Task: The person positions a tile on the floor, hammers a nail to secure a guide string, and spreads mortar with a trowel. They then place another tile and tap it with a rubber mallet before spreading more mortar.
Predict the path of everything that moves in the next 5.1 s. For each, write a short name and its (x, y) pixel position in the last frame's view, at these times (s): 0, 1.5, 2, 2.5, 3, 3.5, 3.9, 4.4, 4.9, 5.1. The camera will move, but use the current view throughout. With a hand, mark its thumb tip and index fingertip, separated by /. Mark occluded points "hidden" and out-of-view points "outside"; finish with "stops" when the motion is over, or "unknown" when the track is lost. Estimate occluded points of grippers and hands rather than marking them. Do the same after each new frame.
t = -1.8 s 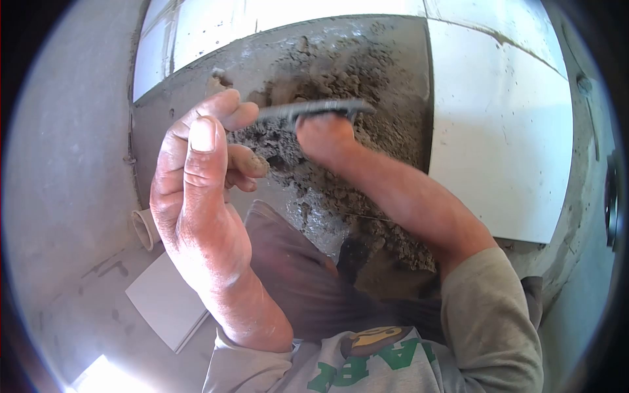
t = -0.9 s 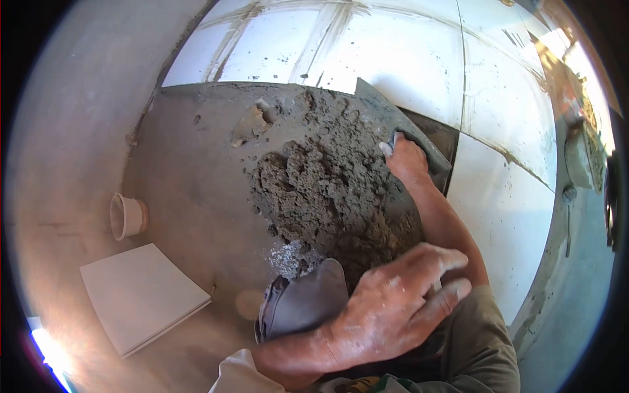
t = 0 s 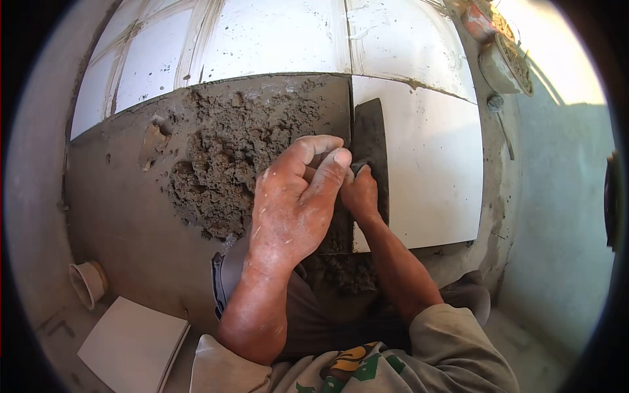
flat rectangular trowel: (371, 159) (515, 255) (495, 263) hidden hidden hidden hidden hidden hidden hidden
rubber mallet with wooden handle: (499, 115) (499, 115) (499, 115) (497, 113) (503, 115) (420, 149) (402, 163) (410, 158) (447, 146) (418, 167)
left hand: (341, 155)/(332, 148) (440, 181)/(430, 156) (441, 212)/(432, 169) (445, 210)/(433, 165) (447, 209)/(431, 165) (444, 206)/(426, 168) (425, 206)/(384, 200) (425, 207)/(383, 199) unknown
right hand: (346, 167)/(358, 172) (520, 257)/(520, 267) (498, 269)/(501, 274) (506, 143)/(512, 140) (509, 142)/(507, 145) (463, 170)/(466, 171) (437, 178)/(442, 178) (441, 176)/(444, 173) (468, 174)/(466, 174) (454, 182)/(455, 181)

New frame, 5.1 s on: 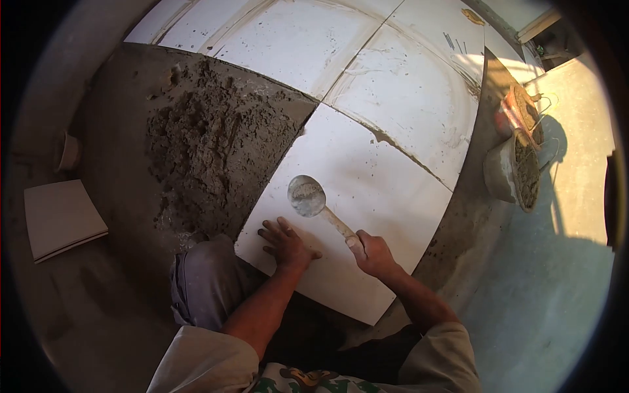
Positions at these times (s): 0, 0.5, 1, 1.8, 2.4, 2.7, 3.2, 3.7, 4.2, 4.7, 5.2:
rubber mallet with wooden handle: (319, 207) (312, 203) (337, 246) (257, 247) (269, 247) (267, 247) (321, 242) (371, 303) (359, 328) (347, 304) (351, 296)
right hand: (349, 243)/(358, 245) (341, 239)/(352, 243) (356, 275)/(366, 276) (287, 260)/(304, 255) (293, 257)/(310, 250) (289, 265)/(304, 257) (344, 273)/(360, 270) (383, 317)/(388, 318) (369, 329)/(376, 326) (363, 320)/(374, 319) (371, 308)/(381, 309)

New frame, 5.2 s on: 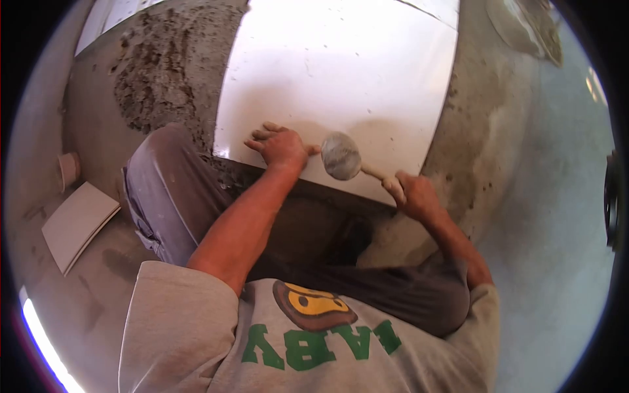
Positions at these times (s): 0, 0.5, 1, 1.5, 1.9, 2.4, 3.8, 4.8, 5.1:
rubber mallet with wooden handle: (355, 164) (364, 207) (458, 157) (355, 183) (327, 204) (310, 224) (297, 164) (400, 114) (481, 110)
left hand: (313, 145)/(264, 121) (317, 151)/(267, 126) (316, 152)/(267, 126) (301, 151)/(262, 125) (318, 152)/(266, 124) (311, 152)/(263, 126) (262, 131)/(247, 127) (274, 136)/(257, 120) (316, 140)/(285, 99)
right hand: (386, 177)/(403, 180) (408, 209)/(416, 207) (450, 206)/(438, 213) (405, 225)/(401, 223) (393, 237)/(405, 228) (381, 235)/(396, 227) (341, 190)/(357, 185) (420, 169)/(426, 173) (483, 152)/(486, 161)

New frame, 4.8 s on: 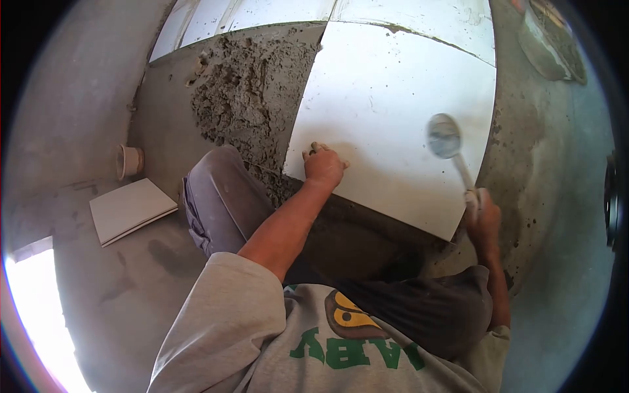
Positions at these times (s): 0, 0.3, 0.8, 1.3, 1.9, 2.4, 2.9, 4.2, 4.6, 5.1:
flat rectangular trowel: (508, 285) (508, 285) (508, 285) (493, 294) (469, 349) (406, 310) (372, 294) (413, 260) (259, 189) (304, 236)
rubber mallet with wooden handle: (451, 149) (524, 144) (520, 137) (518, 141) hidden hidden hidden hidden hidden hidden
left hand: (341, 163)/(326, 147) (378, 168)/(353, 130) (416, 163)/(392, 108) (416, 165)/(393, 109) (412, 159)/(380, 108) (413, 159)/(386, 126) (416, 164)/(390, 135) (416, 164)/(394, 134) stops
right hand: (467, 195)/(473, 200) (525, 184)/(529, 193) (534, 176)/(542, 179) (480, 299)/(490, 307) (467, 342)/(463, 351) (423, 305)/(415, 300) (389, 296)/(380, 288) (417, 237)/(397, 233) (259, 164)/(249, 172) (301, 208)/(289, 217)

